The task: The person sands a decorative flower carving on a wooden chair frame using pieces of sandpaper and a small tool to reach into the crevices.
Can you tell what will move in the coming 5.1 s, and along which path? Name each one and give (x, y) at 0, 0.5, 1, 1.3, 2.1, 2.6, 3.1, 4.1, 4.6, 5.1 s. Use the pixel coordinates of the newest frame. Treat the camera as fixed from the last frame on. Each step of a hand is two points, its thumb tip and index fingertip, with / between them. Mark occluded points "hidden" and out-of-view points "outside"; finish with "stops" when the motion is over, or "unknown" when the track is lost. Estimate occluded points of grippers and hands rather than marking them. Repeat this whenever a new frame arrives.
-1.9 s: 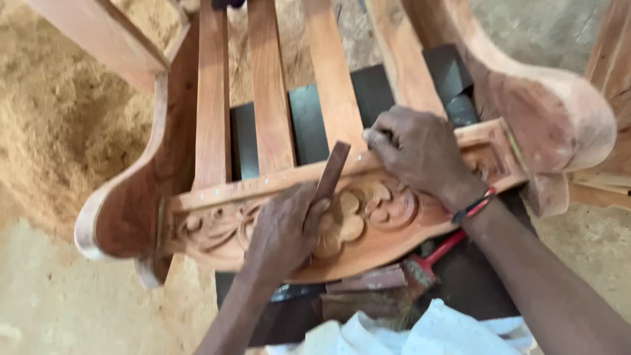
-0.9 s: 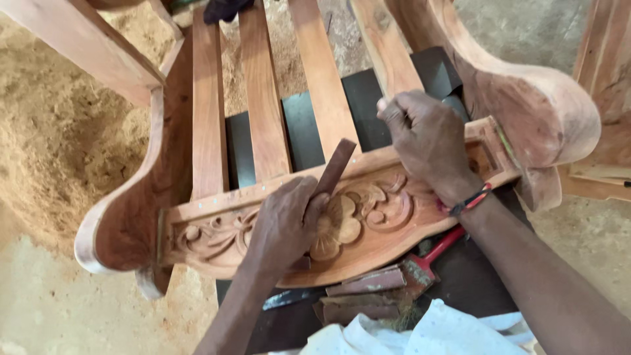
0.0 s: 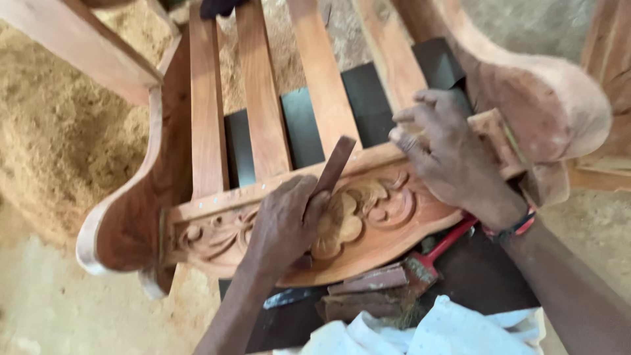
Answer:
folded reddish-brown sandpaper strip with green backing: (332, 170) (331, 175) (332, 171) (331, 173) (335, 165) (334, 171) (333, 182) (255, 174) (291, 181) (328, 181)
left hand: (324, 194)/(313, 195) (325, 197)/(314, 198) (324, 197)/(316, 193) (325, 197)/(318, 192) (327, 191)/(315, 192) (326, 196)/(319, 194) (326, 206)/(316, 203) (265, 191)/(266, 200) (296, 205)/(291, 213) (327, 208)/(313, 200)
right hand: (400, 128)/(407, 116) (407, 125)/(412, 111) (415, 116)/(420, 109) (412, 118)/(418, 110) (413, 120)/(418, 113) (414, 122)/(419, 115) (412, 124)/(415, 118) (410, 123)/(414, 124) (402, 128)/(410, 120) (403, 128)/(410, 119)

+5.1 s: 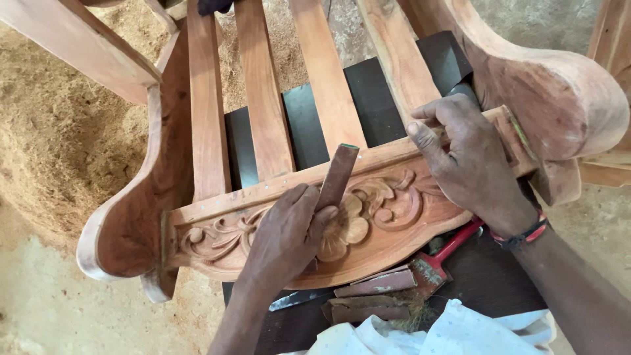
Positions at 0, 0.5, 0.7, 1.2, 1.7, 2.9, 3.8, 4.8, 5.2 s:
folded reddish-brown sandpaper strip with green backing: (334, 181) (350, 177) (347, 179) (354, 177) (357, 177) (354, 180) (355, 181) (361, 187) (360, 190)
left hand: (334, 209)/(320, 202) (336, 206)/(328, 194) (338, 205)/(332, 195) (338, 204)/(327, 199) (340, 201)/(330, 197) (337, 206)/(328, 201) (337, 207)/(330, 202) (340, 213)/(332, 204) (341, 215)/(334, 206)
right hand: (412, 125)/(419, 115) (411, 126)/(417, 117) (417, 124)/(423, 115) (416, 128)/(421, 121) (414, 126)/(420, 117) (416, 127)/(420, 121) (418, 126)/(420, 122) (469, 99)/(443, 109) (467, 102)/(444, 108)

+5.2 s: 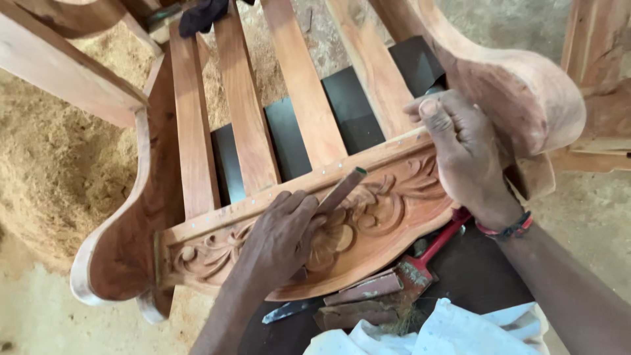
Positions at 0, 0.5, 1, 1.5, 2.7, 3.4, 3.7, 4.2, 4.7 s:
folded reddish-brown sandpaper strip with green backing: (338, 193) (348, 189) (344, 193) (348, 187) (343, 194) (345, 192) (341, 195) (352, 187) (336, 199)

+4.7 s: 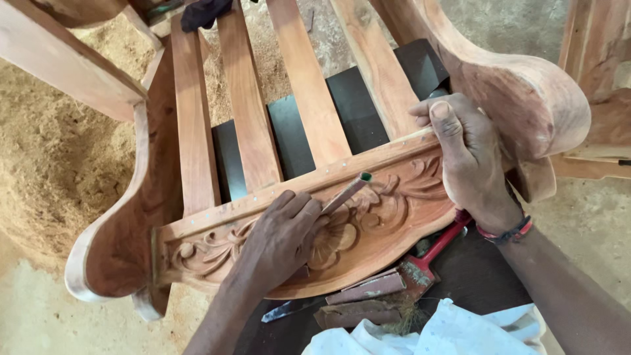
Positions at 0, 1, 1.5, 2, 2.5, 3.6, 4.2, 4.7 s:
folded reddish-brown sandpaper strip with green backing: (341, 197) (348, 195) (354, 192) (347, 194) (354, 196) (374, 199) (364, 199) (331, 210)
left hand: (322, 220)/(316, 217) (325, 220)/(319, 215) (328, 219)/(325, 208) (329, 220)/(323, 203) (331, 219)/(326, 206) (335, 218)/(334, 210) (330, 224)/(333, 211) (322, 222)/(316, 211)
right hand: (439, 105)/(418, 113) (441, 107)/(418, 116) (440, 109)/(419, 117) (445, 106)/(419, 115) (443, 106)/(418, 114) (445, 105)/(419, 114) (445, 106)/(420, 114) (331, 229)/(322, 207)

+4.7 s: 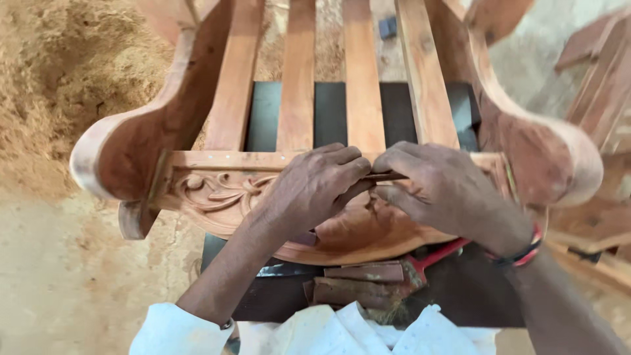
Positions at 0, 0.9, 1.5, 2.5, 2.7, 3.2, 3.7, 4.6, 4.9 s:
folded reddish-brown sandpaper strip with green backing: (380, 177) (347, 188) (345, 187) (349, 190) (353, 191) (348, 187) (348, 185) (342, 184) (342, 182)
left hand: (361, 187)/(358, 176) (255, 181)/(233, 147) (253, 173)/(238, 151) (255, 177)/(237, 154) (256, 177)/(238, 153) (257, 174)/(235, 147) stops
right hand: (378, 193)/(376, 171) (345, 201)/(346, 188) (349, 197)/(345, 183) (356, 198)/(350, 187) (365, 201)/(354, 185) (365, 192)/(357, 180) (361, 191)/(355, 180) (349, 185)/(350, 176) (354, 186)/(352, 176)

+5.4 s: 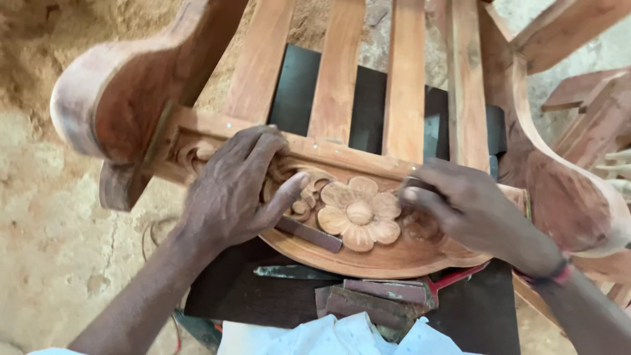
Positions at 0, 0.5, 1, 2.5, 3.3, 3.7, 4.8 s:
folded reddish-brown sandpaper strip with green backing: (417, 184) (382, 204) (398, 207) (416, 218) (416, 221) (398, 215) (414, 217)
left hand: (302, 178)/(279, 141) (301, 177)/(277, 145) (301, 179)/(277, 147) (299, 175)/(277, 151) (304, 180)/(280, 158) stops
right hand: (406, 194)/(408, 193) (385, 215)/(394, 209) (386, 212)/(395, 207) (399, 226)/(407, 212) (394, 222)/(401, 215) stops

